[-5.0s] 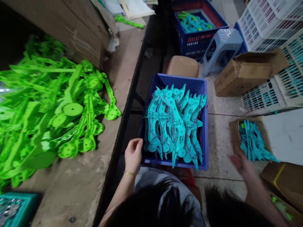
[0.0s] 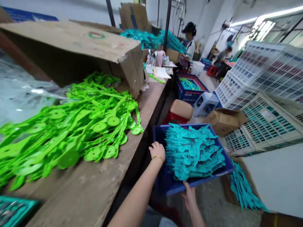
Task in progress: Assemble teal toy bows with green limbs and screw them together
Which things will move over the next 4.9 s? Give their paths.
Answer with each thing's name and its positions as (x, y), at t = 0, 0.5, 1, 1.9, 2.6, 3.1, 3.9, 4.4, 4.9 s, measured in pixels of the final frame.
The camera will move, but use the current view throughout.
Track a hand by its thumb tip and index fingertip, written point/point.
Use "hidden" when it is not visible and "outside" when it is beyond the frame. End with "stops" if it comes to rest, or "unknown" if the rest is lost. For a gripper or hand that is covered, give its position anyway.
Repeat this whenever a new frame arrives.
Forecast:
blue crate of teal bow parts: (192, 156) (192, 159) (188, 158) (177, 148) stops
left hand: (159, 149)/(159, 146) (158, 145)/(158, 143) (162, 177)/(156, 177) (153, 179)/(150, 186) (138, 208)/(142, 199) outside unknown
right hand: (184, 179)/(190, 177) (192, 183)/(195, 181) unknown

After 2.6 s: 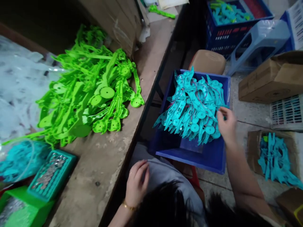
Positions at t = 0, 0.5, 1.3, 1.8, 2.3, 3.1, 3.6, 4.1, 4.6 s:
teal toy bow half: hidden (193, 91) outside hidden outside outside outside outside outside
small screwdriver: outside outside outside outside (69, 150) (73, 158) stops
left hand: (147, 170)/(150, 164) (144, 202)/(148, 196) outside outside outside outside outside outside outside
right hand: (217, 112)/(218, 108) (195, 112)/(205, 99) outside outside (62, 158)/(70, 147) outside (28, 199)/(37, 192) outside outside

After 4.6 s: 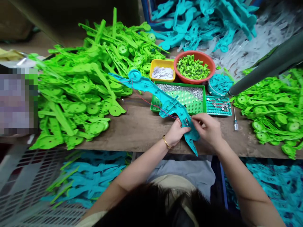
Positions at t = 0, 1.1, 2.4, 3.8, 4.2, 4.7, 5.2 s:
teal toy bow half: (168, 105) (165, 116) (179, 130) (184, 131) (184, 130) stops
thin red and blue wire with LED: (151, 103) hidden (209, 143) (207, 137) (200, 136) stops
left hand: (194, 130)/(190, 121) (187, 143)/(181, 132) (144, 138)/(138, 125) (150, 151)/(147, 124) (151, 147)/(148, 130) (151, 149)/(148, 130) (153, 151)/(150, 128)
right hand: (195, 118)/(192, 118) (185, 128)/(186, 128) (210, 145)/(210, 138) (209, 138)/(212, 132) (203, 141)/(205, 134) (207, 140)/(208, 135) (174, 147)/(172, 143)

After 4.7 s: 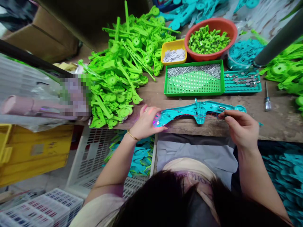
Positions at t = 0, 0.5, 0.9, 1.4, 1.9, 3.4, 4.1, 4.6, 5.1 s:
teal toy bow half: (200, 110) (200, 109) (201, 108) (198, 112) (198, 112) (192, 113) stops
thin red and blue wire with LED: (215, 114) (215, 113) (214, 112) (214, 112) hidden (230, 100) (254, 95) stops
left hand: (166, 129)/(163, 112) (168, 130)/(164, 110) (167, 127)/(164, 108) (164, 123)/(161, 101) (154, 113)/(153, 112) (195, 116)/(199, 107) (203, 112)/(201, 117) (184, 113)/(185, 113) (185, 113)/(186, 114)
right hand: (224, 117)/(225, 112) (187, 125)/(184, 121) (181, 122)/(178, 123) outside/(293, 106) (208, 119)/(213, 107) (214, 87)/(213, 98) (199, 113)/(200, 115) (210, 111)/(212, 116) (205, 112)/(208, 119)

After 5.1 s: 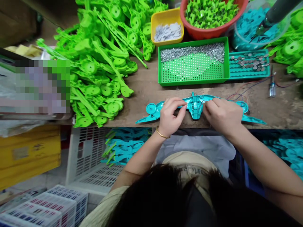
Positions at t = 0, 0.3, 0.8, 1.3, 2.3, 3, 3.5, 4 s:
left hand: (186, 106)/(187, 106) (186, 106)/(187, 107) (185, 106)/(187, 107) (186, 106)/(187, 107) (186, 106)/(187, 107) (191, 107)/(192, 108) (191, 108)/(191, 109) (198, 118)/(192, 115)
right hand: (207, 103)/(210, 111) (209, 101)/(211, 109) (207, 103)/(210, 111) (208, 102)/(212, 111) (206, 101)/(209, 105) (205, 103)/(210, 113) (201, 108)/(202, 112) (206, 110)/(206, 113)

